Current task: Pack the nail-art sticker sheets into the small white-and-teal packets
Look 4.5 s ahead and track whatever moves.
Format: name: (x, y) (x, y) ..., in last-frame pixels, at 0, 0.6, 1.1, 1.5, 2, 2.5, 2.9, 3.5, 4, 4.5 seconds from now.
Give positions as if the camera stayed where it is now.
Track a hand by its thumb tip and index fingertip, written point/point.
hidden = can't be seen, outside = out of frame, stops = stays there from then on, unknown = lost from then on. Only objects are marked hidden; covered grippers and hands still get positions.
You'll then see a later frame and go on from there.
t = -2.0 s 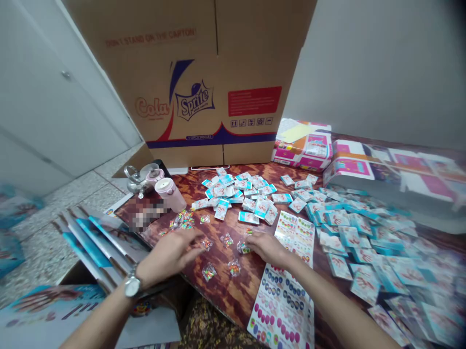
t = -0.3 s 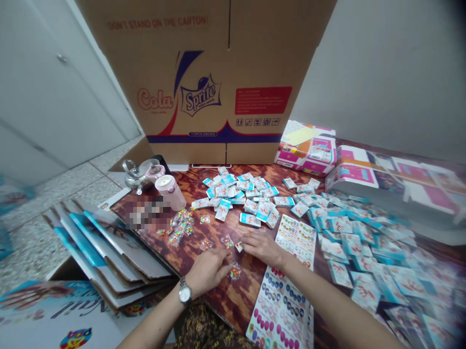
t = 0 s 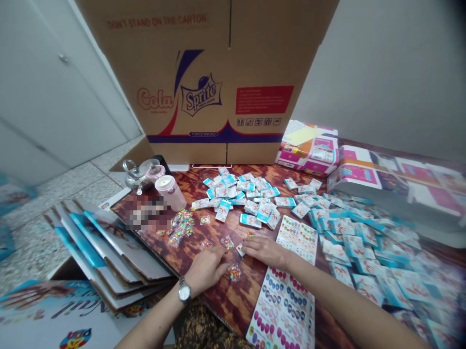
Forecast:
small white-and-teal packet: (222, 213) (230, 213) (244, 247) (245, 261) (247, 273) (247, 264) (252, 268) (262, 272) (262, 271) (264, 268)
nail-art sticker sheet: (240, 249) (248, 240) (258, 242) (262, 262) (261, 276) hidden hidden hidden hidden hidden
left hand: (229, 262)/(230, 252) (232, 222)/(231, 209) (237, 243)/(242, 242) (241, 246)/(245, 257) (248, 253)/(251, 272) (244, 248)/(251, 251) (241, 275)/(255, 252) (248, 282)/(265, 265) (255, 281)/(267, 268) (253, 278)/(262, 264)
right hand: (250, 253)/(241, 252) (253, 242)/(248, 242) (259, 242)/(252, 240) (261, 259)/(260, 256) (261, 273)/(256, 258) (259, 263)/(260, 252) (262, 266)/(260, 255) (263, 267)/(256, 261) (262, 265)/(258, 257) (267, 268)/(262, 249)

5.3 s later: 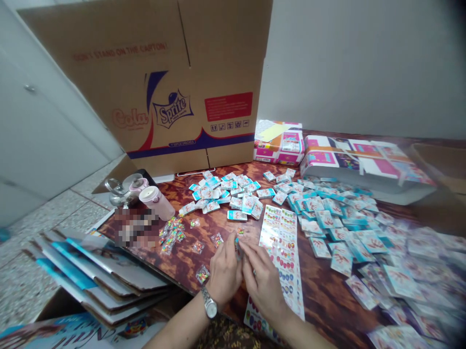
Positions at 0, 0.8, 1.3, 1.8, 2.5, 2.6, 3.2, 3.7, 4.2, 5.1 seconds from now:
nail-art sticker sheet: (265, 242) (265, 242) (266, 267) (273, 248) (261, 259) (259, 259) (242, 261) (249, 268) (244, 253) (243, 242)
small clear bag of colorful beads: (217, 239) (217, 239) (217, 239) (217, 239) (217, 239) (217, 239) (217, 239) (217, 239) (218, 238) (241, 247)
left hand: (237, 255)/(236, 231) (252, 258)/(252, 235) (253, 263)/(254, 244) (258, 258)/(261, 255) (253, 251)/(250, 247) (252, 251)/(251, 244) (247, 264)/(242, 254) (238, 281)/(252, 276) (217, 239)/(218, 233) (242, 242)/(238, 238)
right hand: (247, 259)/(238, 243) (310, 230)/(326, 213) (273, 258)/(266, 248) (282, 241)/(272, 233) (265, 253)/(260, 240) (262, 253)/(257, 244) (262, 277)/(249, 266) (249, 258)/(246, 276) (248, 251)/(249, 257) (247, 245)/(243, 247)

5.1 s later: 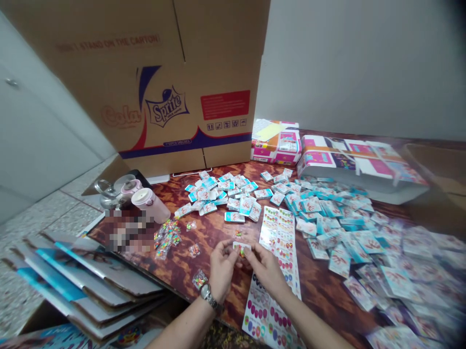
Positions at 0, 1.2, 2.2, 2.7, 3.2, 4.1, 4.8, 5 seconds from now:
small white-and-teal packet: (234, 217) (230, 239) (246, 256) (249, 257) (249, 260) (250, 256) (244, 261) (242, 260)
left hand: (240, 246)/(236, 242) (233, 246)/(228, 226) (237, 267)/(244, 247) (239, 266)/(246, 246) (240, 268)/(249, 249) (244, 269)/(253, 253) (244, 271)/(243, 245) (242, 271)/(242, 244)
right hand: (245, 249)/(241, 251) (252, 244)/(249, 248) (251, 254)/(250, 253) (257, 257)/(250, 261) (256, 259)/(255, 266) (256, 259)/(246, 252) (250, 256)/(245, 252) (251, 259)/(244, 256)

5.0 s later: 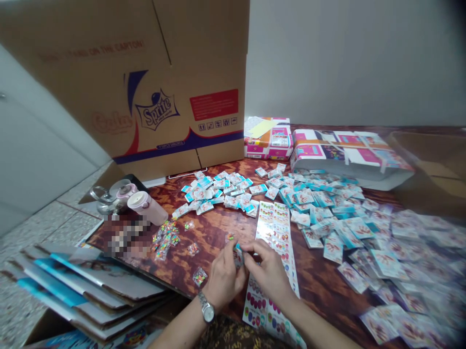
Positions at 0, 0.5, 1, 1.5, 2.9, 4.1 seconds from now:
small white-and-teal packet: (238, 254) (256, 238) hidden hidden hidden hidden
nail-art sticker sheet: hidden (258, 271) (259, 265) (259, 267) (253, 264) (248, 241)
left hand: (238, 265)/(237, 239) (245, 259)/(238, 229) (242, 260)/(244, 245) (252, 263)/(251, 238) (248, 260)/(248, 253) (235, 236)/(231, 237)
right hand: (246, 252)/(239, 250) (270, 237)/(268, 226) (262, 255)/(257, 241) (261, 254)/(258, 236) (255, 254)/(250, 253) (248, 239)/(250, 244)

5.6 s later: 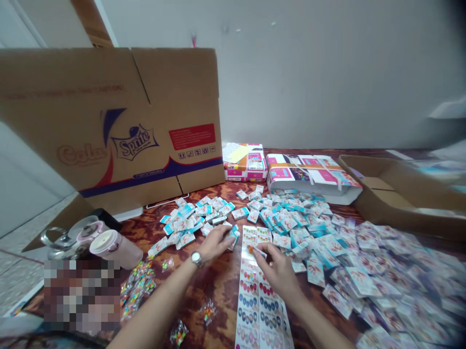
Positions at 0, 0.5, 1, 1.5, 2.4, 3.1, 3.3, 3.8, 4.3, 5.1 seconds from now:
small white-and-teal packet: (232, 236) (227, 268) (229, 285) (234, 282) (238, 281) (230, 284) (230, 284) (237, 282) hidden hidden
nail-art sticker sheet: hidden (242, 265) (241, 277) hidden hidden hidden hidden hidden hidden hidden
nail-art sticker sheet: hidden hidden hidden hidden hidden hidden hidden hidden (248, 303) (246, 294)
left hand: (235, 240)/(237, 234) (230, 262)/(236, 263) (232, 265)/(241, 273) (233, 295)/(232, 266) (230, 299)/(240, 279) (228, 294)/(230, 270) (227, 294)/(226, 265) (233, 290)/(229, 258) (240, 308)/(242, 283) (238, 283)/(244, 283)

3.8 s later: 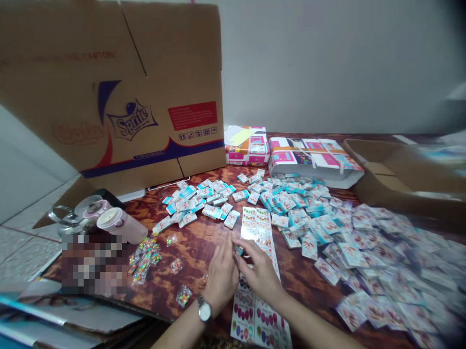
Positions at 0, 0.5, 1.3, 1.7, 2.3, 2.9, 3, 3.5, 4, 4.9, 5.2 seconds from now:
small white-and-teal packet: (212, 211) (212, 211) (212, 211) (212, 211) (212, 211) (212, 211) (212, 211) (212, 211) (212, 211) (212, 212) (227, 233)
nail-art sticker sheet: hidden (247, 271) (246, 263) (245, 262) (233, 261) (226, 258) (227, 259) (227, 276) (237, 265) (243, 242) (246, 228)
small clear bag of colorful beads: hidden hidden hidden hidden hidden (208, 277) (208, 279) (220, 277) (235, 267) (241, 245) (243, 228)
left hand: (234, 260)/(231, 233) (240, 275)/(242, 255) (239, 254)/(244, 254) (239, 256)/(244, 259) (231, 263)/(231, 251) (208, 276)/(206, 271) (210, 278)/(207, 275) (226, 284)/(220, 281) (231, 264)/(230, 255) (216, 216)/(216, 215) (224, 237)/(226, 234)
right hand: (240, 252)/(235, 236) (263, 266)/(260, 235) (261, 259)/(246, 254) (247, 260)/(241, 246) (245, 270)/(232, 261) (231, 257)/(231, 263) (232, 257)/(232, 264) (228, 276)/(230, 281) (238, 264)/(241, 271) (246, 240)/(248, 247) (247, 230)/(247, 234)

